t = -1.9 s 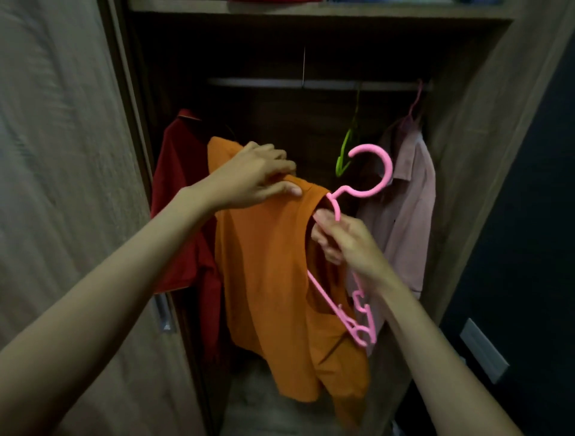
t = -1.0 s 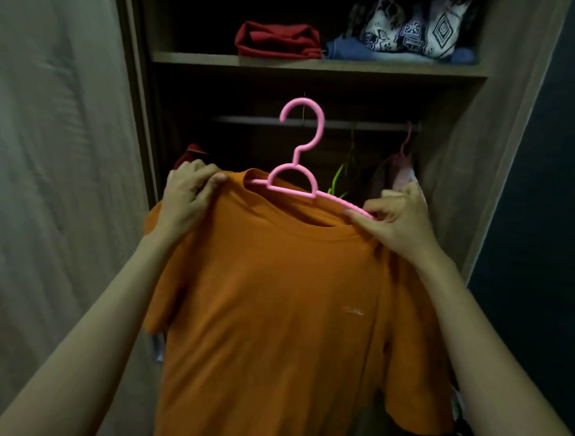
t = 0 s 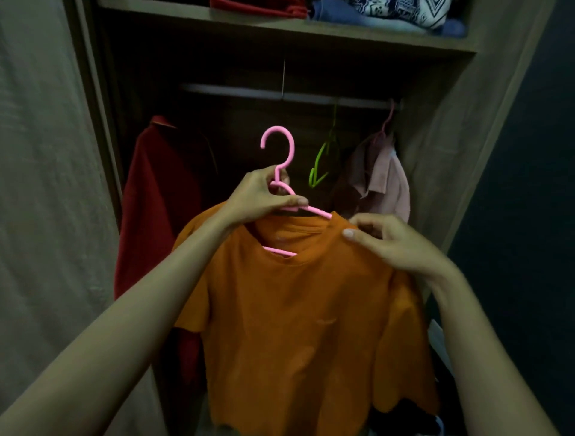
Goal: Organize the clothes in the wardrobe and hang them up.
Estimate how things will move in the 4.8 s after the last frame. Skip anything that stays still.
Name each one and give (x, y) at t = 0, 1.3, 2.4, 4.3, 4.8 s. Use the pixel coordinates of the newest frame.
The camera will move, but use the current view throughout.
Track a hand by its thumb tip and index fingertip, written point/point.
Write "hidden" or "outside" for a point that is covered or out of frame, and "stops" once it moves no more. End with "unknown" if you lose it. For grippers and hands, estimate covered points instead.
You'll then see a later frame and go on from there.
orange T-shirt: (301, 328) (218, 242) (234, 168) stops
pink plastic hanger: (286, 198) (243, 127) stops
red polo shirt with white trim: (261, 7) (261, 7) outside (280, 281) (291, 293)
left hand: (305, 203)/(286, 193) (119, 165)/(83, 122) outside (230, 274)/(250, 271) (264, 273)/(229, 216)
right hand: (345, 231)/(337, 238) (239, 146)/(242, 153) outside (334, 257)/(309, 262) unknown

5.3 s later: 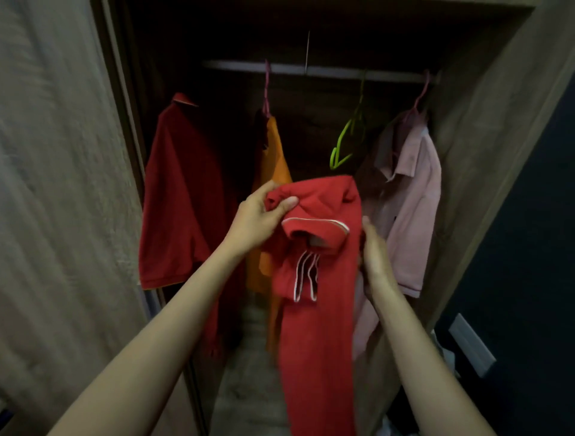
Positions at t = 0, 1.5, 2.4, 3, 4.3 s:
red polo shirt with white trim: (319, 288) (300, 298) (300, 299) (233, 253) (244, 327)
green plastic hanger: (342, 142) (342, 142) (342, 142) (344, 144) (356, 250)
left hand: (298, 203)/(291, 207) (280, 227)/(283, 224) (270, 161)/(277, 178) (248, 137)/(253, 148) (257, 176)/(252, 185)
right hand: (363, 221)/(344, 225) (331, 176)/(334, 211) (367, 165)/(353, 187) (342, 122)/(336, 127) (445, 299)/(406, 299)

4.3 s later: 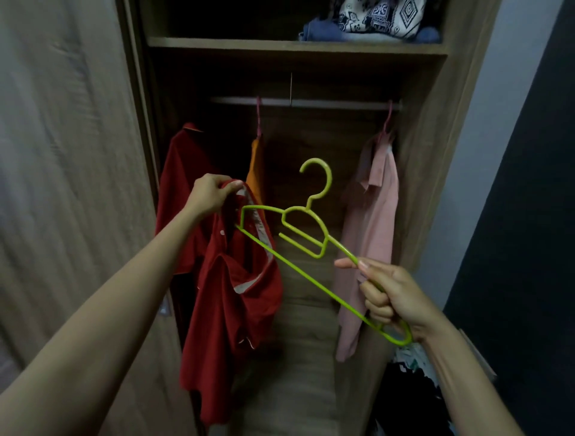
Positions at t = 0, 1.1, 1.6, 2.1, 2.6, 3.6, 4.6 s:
red polo shirt with white trim: (229, 306) (254, 301) (240, 297) (264, 311) (272, 316) (312, 335) (286, 222)
green plastic hanger: (304, 232) (299, 193) (252, 215) (264, 210) (296, 217) (314, 200) (297, 125)
left hand: (240, 182)/(237, 190) (279, 162)/(285, 152) (218, 198)/(236, 179) (236, 189)/(237, 177) (263, 206)/(257, 173) (154, 176)/(119, 144) (167, 179)/(138, 150)
right hand: (361, 264)/(336, 266) (300, 273)/(318, 268) (351, 253)/(348, 255) (321, 221)/(328, 219) (331, 212)/(341, 222) (355, 231)/(353, 238) (303, 148)/(304, 151)

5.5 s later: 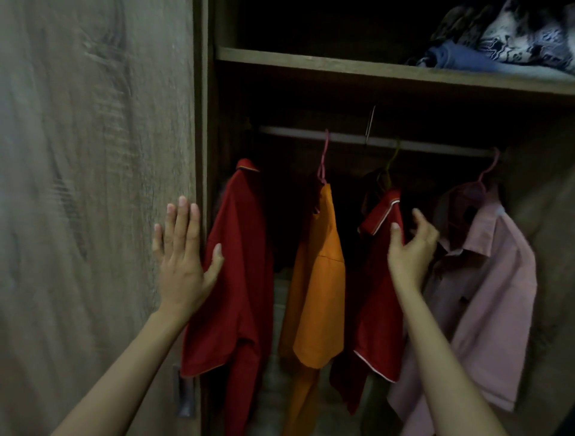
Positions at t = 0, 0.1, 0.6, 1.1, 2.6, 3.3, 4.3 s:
wooden sliding wardrobe door: (94, 225) (94, 225) (86, 277) (97, 284) (361, 332) (388, 346) (395, 356)
left hand: (217, 240)/(187, 203) (211, 247)/(185, 208) (177, 286)/(161, 248) (183, 301)/(172, 262) (408, 378)/(426, 345) (431, 384)/(458, 353) (432, 389)/(462, 355)
right hand: (397, 225)/(412, 213) (404, 253)/(427, 242) (189, 409)/(201, 404) (199, 403)/(209, 408) outside outside outside

